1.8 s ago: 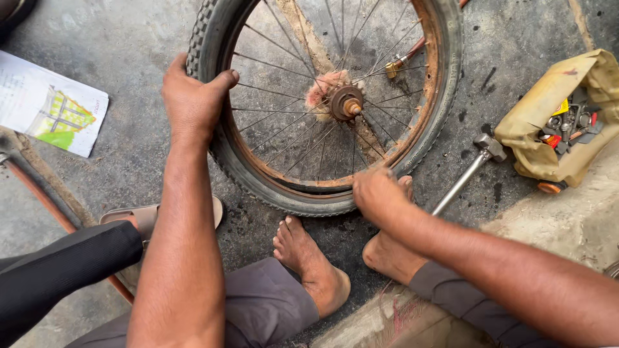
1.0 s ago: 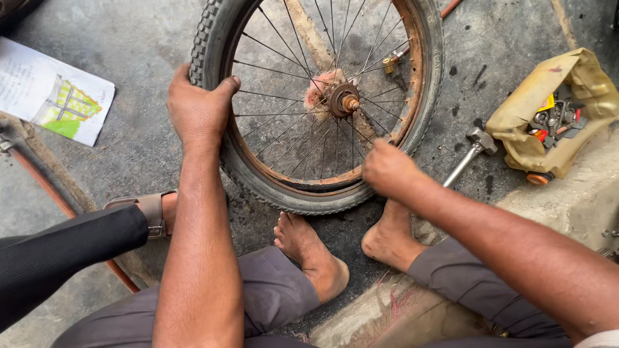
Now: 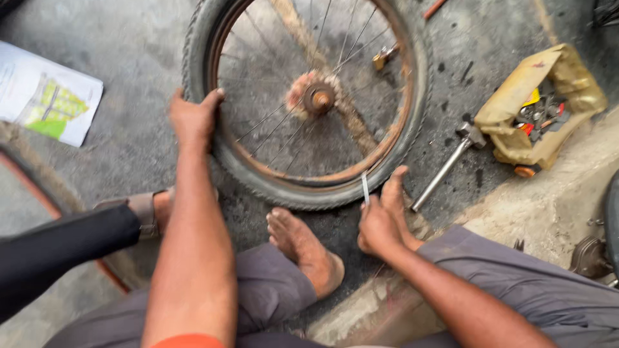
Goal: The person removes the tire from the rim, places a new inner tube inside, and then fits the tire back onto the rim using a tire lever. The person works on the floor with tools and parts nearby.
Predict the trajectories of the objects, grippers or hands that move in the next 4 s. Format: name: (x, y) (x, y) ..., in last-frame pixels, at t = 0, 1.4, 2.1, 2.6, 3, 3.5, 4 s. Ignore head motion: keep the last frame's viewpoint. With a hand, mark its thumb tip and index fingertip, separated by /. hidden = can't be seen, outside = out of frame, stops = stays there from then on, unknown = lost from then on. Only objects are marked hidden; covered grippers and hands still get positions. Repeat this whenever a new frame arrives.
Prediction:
rusty spoked bicycle wheel with tire: (313, 95) (320, 100) (321, 96) (324, 98) (323, 90) (326, 97) (327, 93)
thin bent metal tire lever: (366, 189) hidden (380, 172) (424, 177) (358, 165) (373, 184) (389, 204)
left hand: (222, 95)/(182, 91) (227, 107)/(183, 78) (227, 112)/(213, 79) (266, 132)/(267, 105) (349, 207)/(343, 173) (341, 200)/(343, 177) (341, 201)/(343, 179)
right hand: (362, 206)/(366, 208) (390, 185)/(403, 182) (389, 172)/(394, 172) (448, 185)/(438, 170) (373, 165)/(375, 166) (361, 183)/(368, 172) (359, 214)/(365, 185)

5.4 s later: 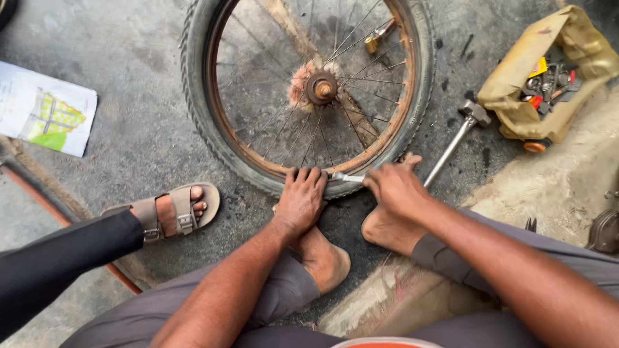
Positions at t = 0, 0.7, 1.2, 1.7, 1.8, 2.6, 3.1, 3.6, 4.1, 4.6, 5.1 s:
thin bent metal tire lever: (350, 178) (347, 182) (344, 186) (348, 189) (345, 196) (341, 199) (328, 165) (326, 186) (329, 192) (336, 201) (340, 202)
left hand: (322, 203)/(324, 174) (325, 196)/(326, 172) (325, 198)/(327, 176) (327, 205)/(328, 176) (327, 206)/(328, 176) (229, 107)/(183, 105) (231, 104)/(187, 105) (231, 107)/(194, 105) (224, 97)/(181, 95) (335, 171)/(334, 164) (339, 174)/(334, 164)
right hand: (369, 185)/(372, 183) (348, 167)/(356, 162) (353, 204)/(356, 183) (354, 209)/(359, 193) (348, 208)/(353, 200) (352, 202)/(353, 202) (342, 161)/(347, 162) (335, 204)/(341, 188) (335, 205)/(341, 197) stops

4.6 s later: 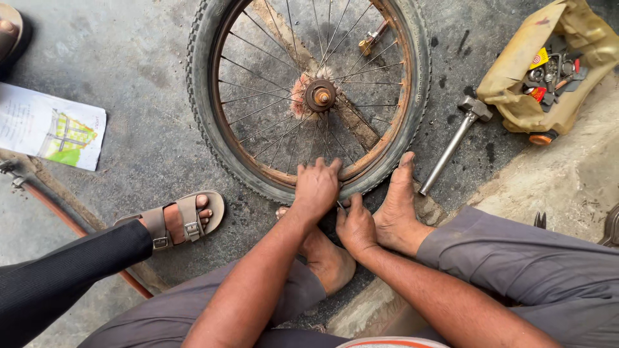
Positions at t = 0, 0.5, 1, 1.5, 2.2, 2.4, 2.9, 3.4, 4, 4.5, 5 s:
rusty spoked bicycle wheel with tire: (315, 92) (315, 94) (315, 89) (312, 95) (309, 89) (322, 88) (303, 71) (284, 63) (322, 64) stops
thin bent metal tire lever: (340, 206) (345, 207) (341, 238) stops
left hand: (337, 175)/(337, 169) (342, 178)/(338, 169) (277, 200)/(289, 170) (278, 193)/(287, 176) (308, 202)/(312, 176) (308, 196)/(313, 178) (296, 191)/(309, 166) (287, 164)/(295, 153) (378, 161)/(379, 116) (606, 1)/outside unknown
right hand: (342, 209)/(349, 200) (341, 212)/(349, 202) (335, 214)/(341, 197) (346, 197)/(339, 178) (369, 184)/(357, 163) (366, 186)/(362, 171) (495, 134)/(506, 125) outside (422, 231)/(410, 202) outside unknown

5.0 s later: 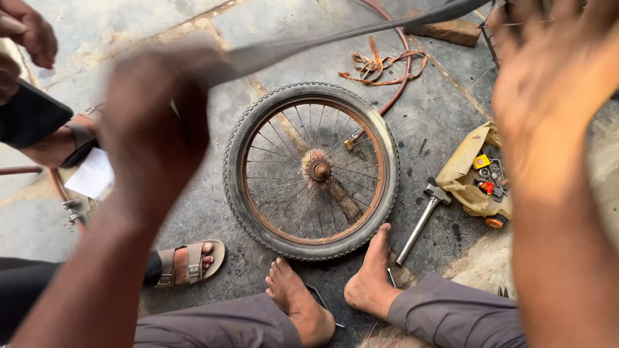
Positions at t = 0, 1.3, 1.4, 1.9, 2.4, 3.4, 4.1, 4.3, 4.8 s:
black rubber inner tube: (324, 41) (301, 67) (304, 74) (305, 87) (298, 82) (411, 87) (322, 112) (306, 75) (312, 75)
left hand: (195, 86)/(207, 83) (229, 133)/(195, 110) (236, 120)/(211, 103) (252, 153)/(239, 152) (255, 141)/(248, 137) (315, 184)/(309, 181) (208, 162)/(205, 170) (218, 152)/(201, 148) (218, 168)/(202, 165)
right hand: outside (376, 139)/(394, 125) (348, 134)/(357, 124) (347, 112)/(358, 92) (340, 145)/(348, 117) (449, 144)/(456, 150) (417, 130)/(422, 131) (358, 125)/(373, 112) (369, 165)/(382, 165)

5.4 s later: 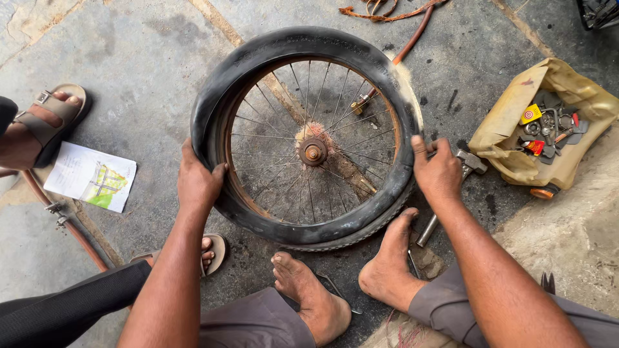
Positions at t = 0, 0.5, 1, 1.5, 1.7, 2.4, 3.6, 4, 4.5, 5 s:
rusty spoked bicycle wheel with tire: (311, 147) (313, 144) (323, 141) stops
black rubber inner tube: (308, 44) (300, 41) (327, 83) (327, 83) (327, 83) (281, 72) (292, 49) (301, 36) (332, 32) (335, 43)
left hand: (223, 165)/(185, 137) (227, 151)/(186, 120) (268, 163)/(279, 154) (311, 218)/(317, 197) (260, 234)/(294, 221) (296, 226)/(301, 220) (214, 170)/(174, 165) (198, 159)/(195, 159) (250, 137)/(236, 114) (287, 239)/(293, 211)
right hand: (410, 140)/(428, 150) (414, 150)/(429, 159) (309, 229)/(307, 175) (350, 314)/(324, 225) (333, 311)/(326, 277) (391, 212)/(376, 186) (382, 178)/(386, 161) (388, 127)/(407, 117) (413, 144)/(435, 137) (354, 230)/(349, 213)

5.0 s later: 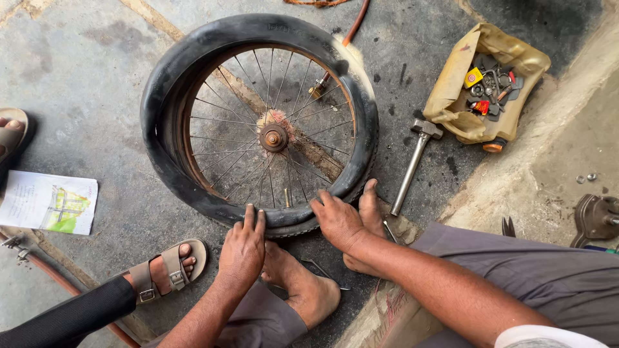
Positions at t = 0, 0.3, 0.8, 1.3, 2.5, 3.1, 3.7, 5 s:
rusty spoked bicycle wheel with tire: (271, 135) (271, 135) (273, 136) (274, 133) (272, 142) stops
black rubber inner tube: (259, 30) (259, 34) (255, 33) (256, 33) (249, 51) (151, 169) (156, 169) (159, 167)
left hand: (256, 238)/(257, 209) (265, 244)/(264, 210) (263, 233)/(268, 200) (265, 229)/(269, 221) (292, 248)/(289, 232) (291, 247)/(286, 237) (292, 247)/(295, 240) (299, 222)/(298, 217)
right hand: (321, 216)/(313, 200) (318, 240)/(313, 213) (321, 218)/(312, 206) (325, 217)/(317, 210) (326, 234)/(313, 211) (333, 237)/(320, 215) (322, 243)/(306, 228) (316, 237)/(311, 226)

